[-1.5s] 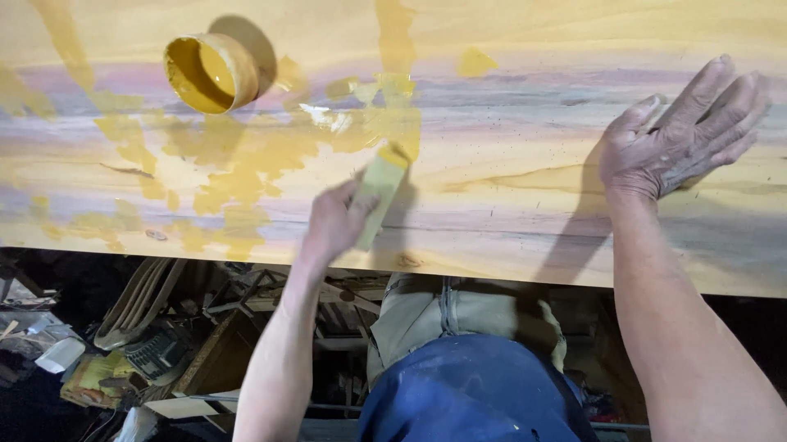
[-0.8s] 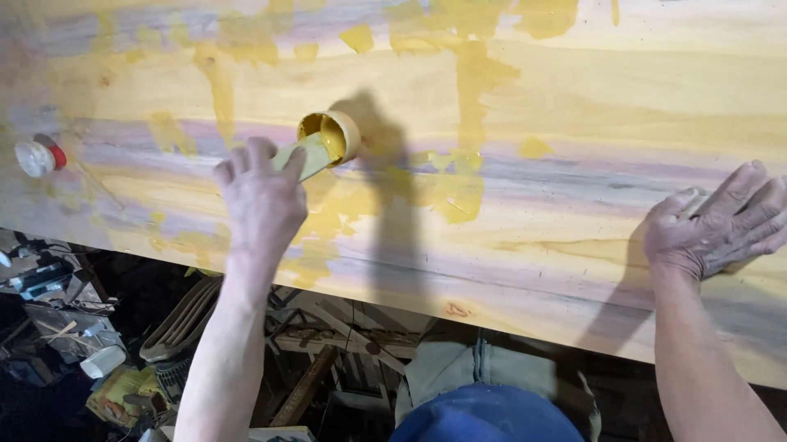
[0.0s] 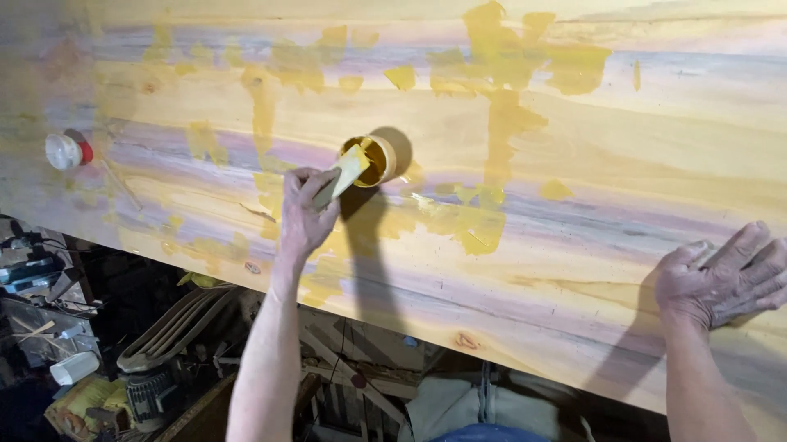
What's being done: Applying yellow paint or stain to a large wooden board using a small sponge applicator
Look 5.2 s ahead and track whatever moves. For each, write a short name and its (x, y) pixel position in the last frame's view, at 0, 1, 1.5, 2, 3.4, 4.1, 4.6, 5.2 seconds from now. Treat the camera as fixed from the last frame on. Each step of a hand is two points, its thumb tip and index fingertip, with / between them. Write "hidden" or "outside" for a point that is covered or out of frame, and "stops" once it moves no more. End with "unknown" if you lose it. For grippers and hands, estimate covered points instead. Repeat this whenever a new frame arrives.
flat pale yellow applicator: (344, 173) (427, 276) (430, 256) (429, 254) (418, 244) (453, 274) (460, 289) (481, 268)
left hand: (333, 198)/(334, 171) (431, 296)/(427, 266) (442, 275)/(427, 250) (446, 272)/(428, 247) (433, 255)/(410, 229) (474, 288)/(446, 260) (482, 299)/(454, 273) (500, 283)/(474, 250)

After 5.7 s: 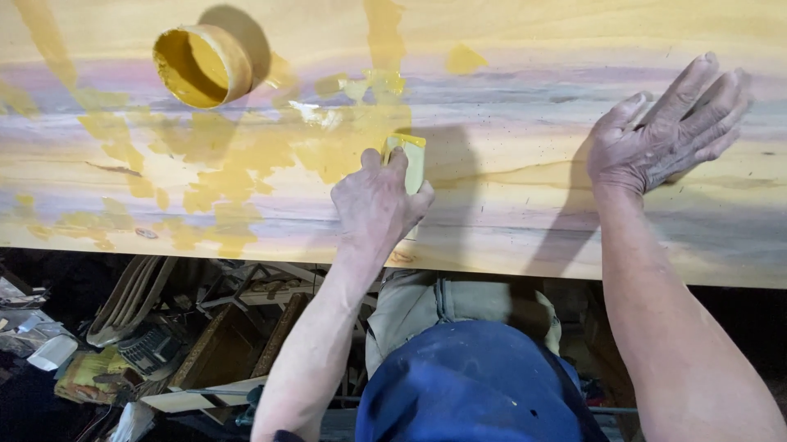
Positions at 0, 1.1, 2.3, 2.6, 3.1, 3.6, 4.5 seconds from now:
flat pale yellow applicator: (405, 167) (299, 148) (347, 196) (325, 227) (284, 193) (344, 229) (315, 217)
left hand: (428, 181)/(393, 158) (303, 174)/(290, 157) (368, 201)/(337, 178) (341, 231)/(316, 215) (288, 189)/(286, 201) (369, 229)/(334, 218) (323, 219)/(311, 210)

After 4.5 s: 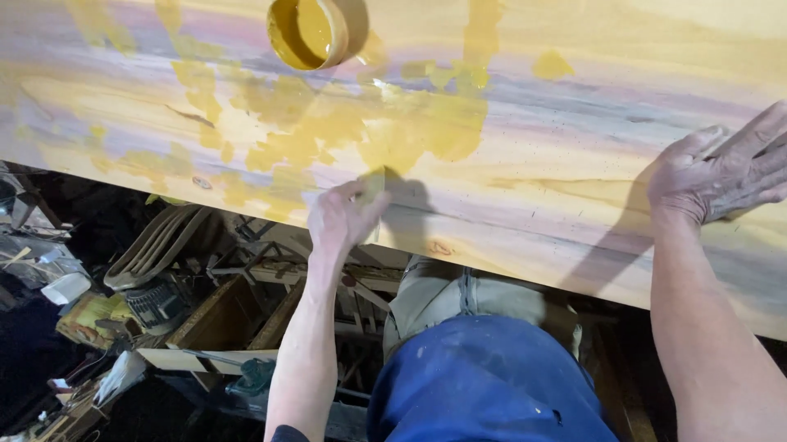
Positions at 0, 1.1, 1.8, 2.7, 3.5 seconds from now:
flat pale yellow applicator: (371, 192) (344, 159) (362, 186) (302, 40) (277, 125)
left hand: (382, 194)/(366, 186) (349, 146)/(351, 162) (374, 165)/(362, 212) (297, 62)/(304, 57) (260, 136)/(272, 115)
right hand: (719, 128)/outside (726, 129)/(783, 128) (723, 126)/outside (708, 130)/outside (714, 135)/outside

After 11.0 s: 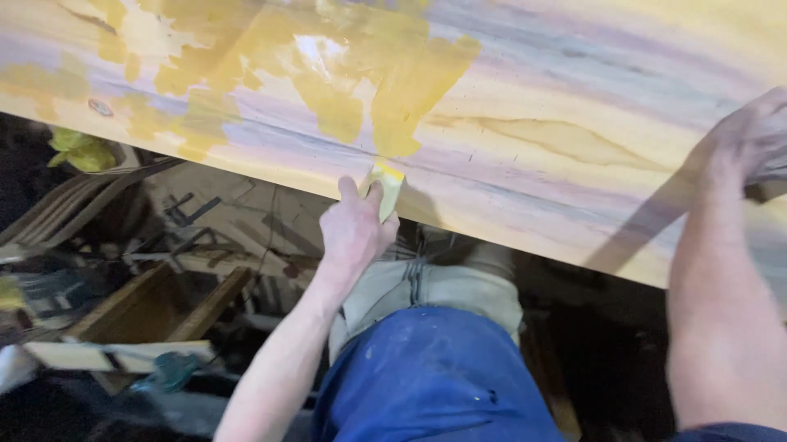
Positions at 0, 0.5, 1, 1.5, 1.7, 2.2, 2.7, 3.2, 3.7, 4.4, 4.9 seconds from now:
flat pale yellow applicator: (384, 192) (368, 185) (379, 174) (353, 185) (352, 182) (371, 164) (351, 205) (339, 194) (297, 200) (293, 195) (298, 173)
left hand: (395, 215)/(375, 185) (377, 210)/(357, 189) (387, 195)/(371, 168) (356, 216)/(346, 185) (355, 213)/(348, 180) (369, 183)/(359, 169) (360, 222)/(341, 191) (346, 220)/(319, 210) (304, 216)/(291, 190) (302, 205)/(283, 195) (310, 194)/(290, 173)
right hand: outside/(758, 120) (499, 200)/(589, 145) (489, 211)/(588, 145) (492, 206)/(592, 144) (491, 208)/(592, 145) (496, 198)/(594, 148) (496, 197)/(596, 145) stops

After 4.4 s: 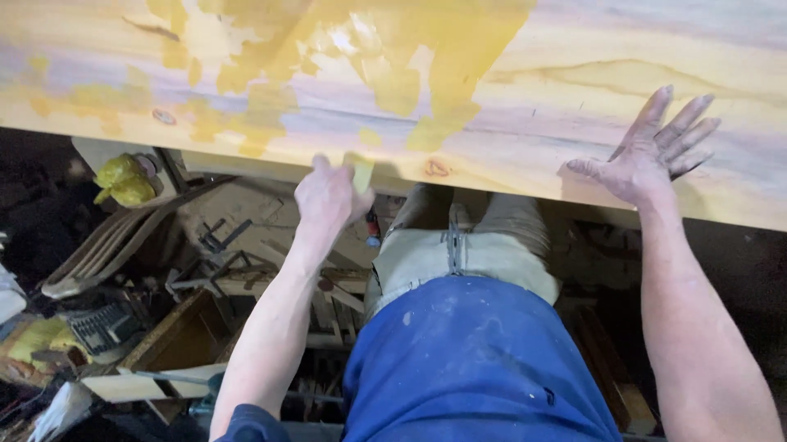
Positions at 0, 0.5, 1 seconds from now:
flat pale yellow applicator: (359, 176) (365, 150) (391, 135)
left hand: (369, 183)/(348, 177) (379, 170)/(358, 151) (414, 151)/(385, 130)

